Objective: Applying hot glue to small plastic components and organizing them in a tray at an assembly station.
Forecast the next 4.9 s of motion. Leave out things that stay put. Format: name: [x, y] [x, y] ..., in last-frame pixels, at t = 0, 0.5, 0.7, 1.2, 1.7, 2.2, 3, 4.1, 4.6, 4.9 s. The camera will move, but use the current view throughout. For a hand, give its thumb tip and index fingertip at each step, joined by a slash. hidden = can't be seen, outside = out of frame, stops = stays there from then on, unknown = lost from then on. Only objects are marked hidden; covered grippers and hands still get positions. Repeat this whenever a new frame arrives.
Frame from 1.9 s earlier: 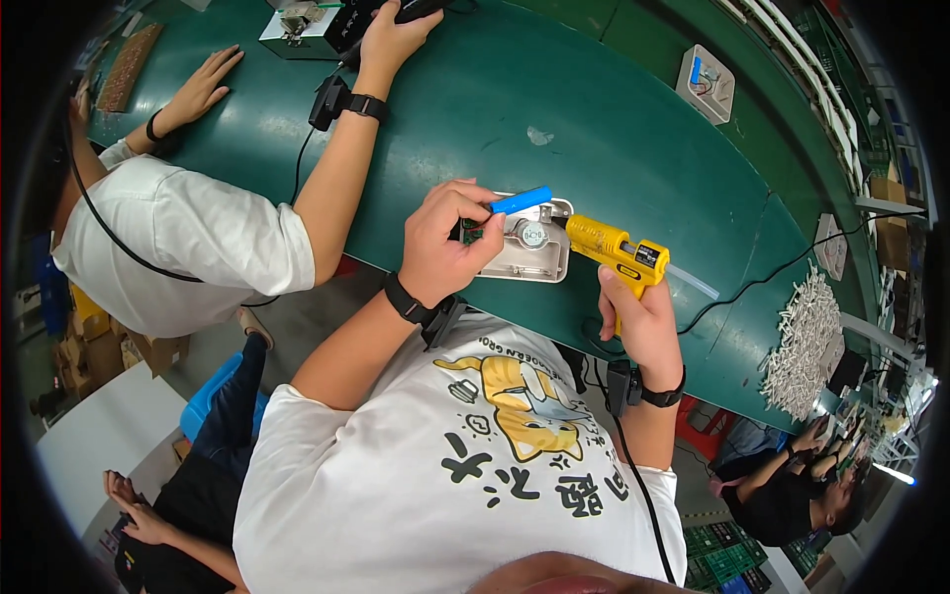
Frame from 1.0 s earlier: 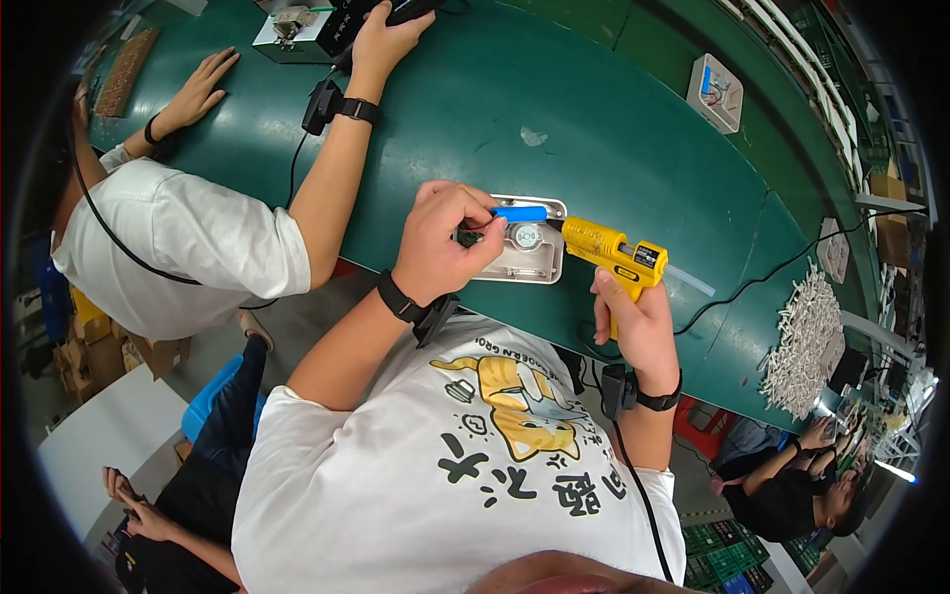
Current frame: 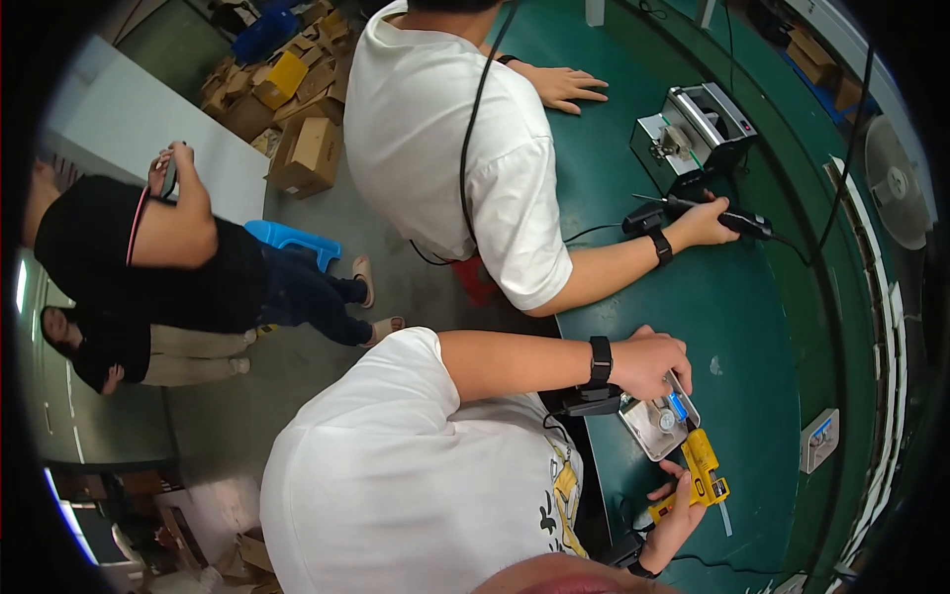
yellow hot glue gun: [704, 469] [695, 466] [694, 469] [690, 475] [692, 477] [678, 437] [709, 523] [764, 428] stops
white plastic housing tray: [661, 417] [662, 406] [661, 409] [664, 407] [667, 405] [669, 402] [708, 412] [823, 419] stops
blue cylindrical battery: [677, 405] [698, 392] [698, 398] [698, 395] [698, 391] [698, 383] [732, 403] [828, 402] stops
right hand: [689, 471]/[689, 457] [682, 465]/[676, 454] [678, 467]/[671, 459] [678, 472]/[670, 466] [677, 473]/[670, 467] [660, 442]/[652, 440] [698, 513]/[693, 500] [760, 438]/[751, 429] [757, 422]/[751, 419] [757, 422]/[752, 418]

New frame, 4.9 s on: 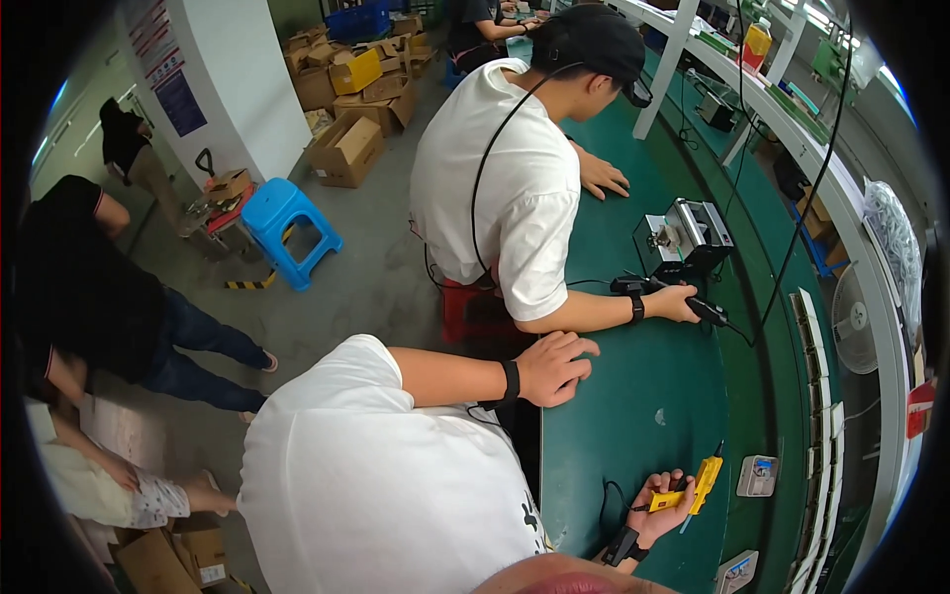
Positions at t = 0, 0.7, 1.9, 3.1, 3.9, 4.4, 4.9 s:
left hand: [572, 382]/[579, 375] [574, 376]/[581, 359] [569, 375]/[577, 361] [573, 378]/[583, 363] [677, 457]/[670, 449] [670, 476]/[658, 446] [665, 481]/[654, 450]

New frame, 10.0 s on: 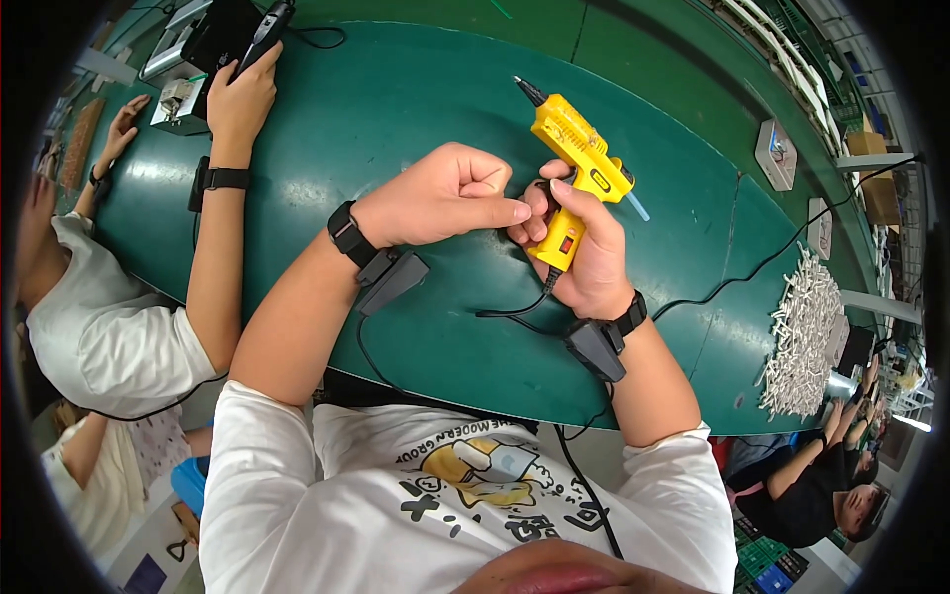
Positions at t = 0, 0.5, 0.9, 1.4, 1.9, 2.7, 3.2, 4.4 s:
left hand: [522, 215]/[457, 192] [524, 220]/[459, 197] [528, 216]/[466, 199] [535, 214]/[470, 204] [537, 212]/[477, 204] unknown
right hand: [562, 182]/[550, 167] [555, 184]/[547, 167] [550, 201]/[550, 170] [546, 206]/[547, 171] [553, 210]/[556, 167] [548, 204]/[551, 167] [548, 200]/[550, 166] [540, 194]/[550, 164]

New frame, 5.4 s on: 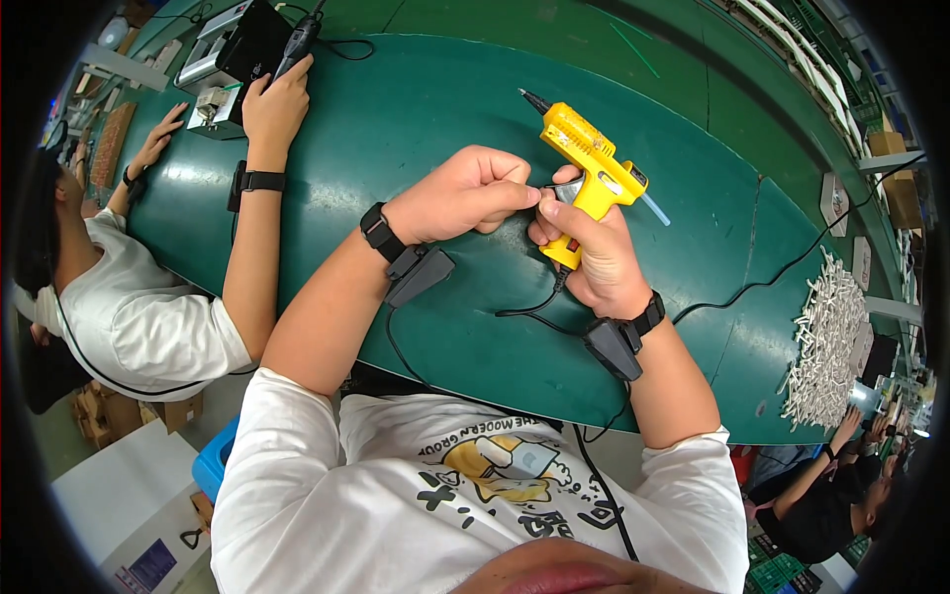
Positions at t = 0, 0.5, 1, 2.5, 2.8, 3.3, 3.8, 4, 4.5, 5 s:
yellow hot glue gun: [595, 159] [595, 158] [599, 160] [603, 161] [607, 155] [638, 152] [615, 157] [610, 158] stops
right hand: [549, 203]/[558, 173] [547, 201]/[558, 172] [550, 200]/[561, 171] [574, 195]/[579, 168] [588, 184]/[577, 165] [631, 181]/[610, 164] [601, 185]/[585, 166] [595, 186]/[584, 165] stops

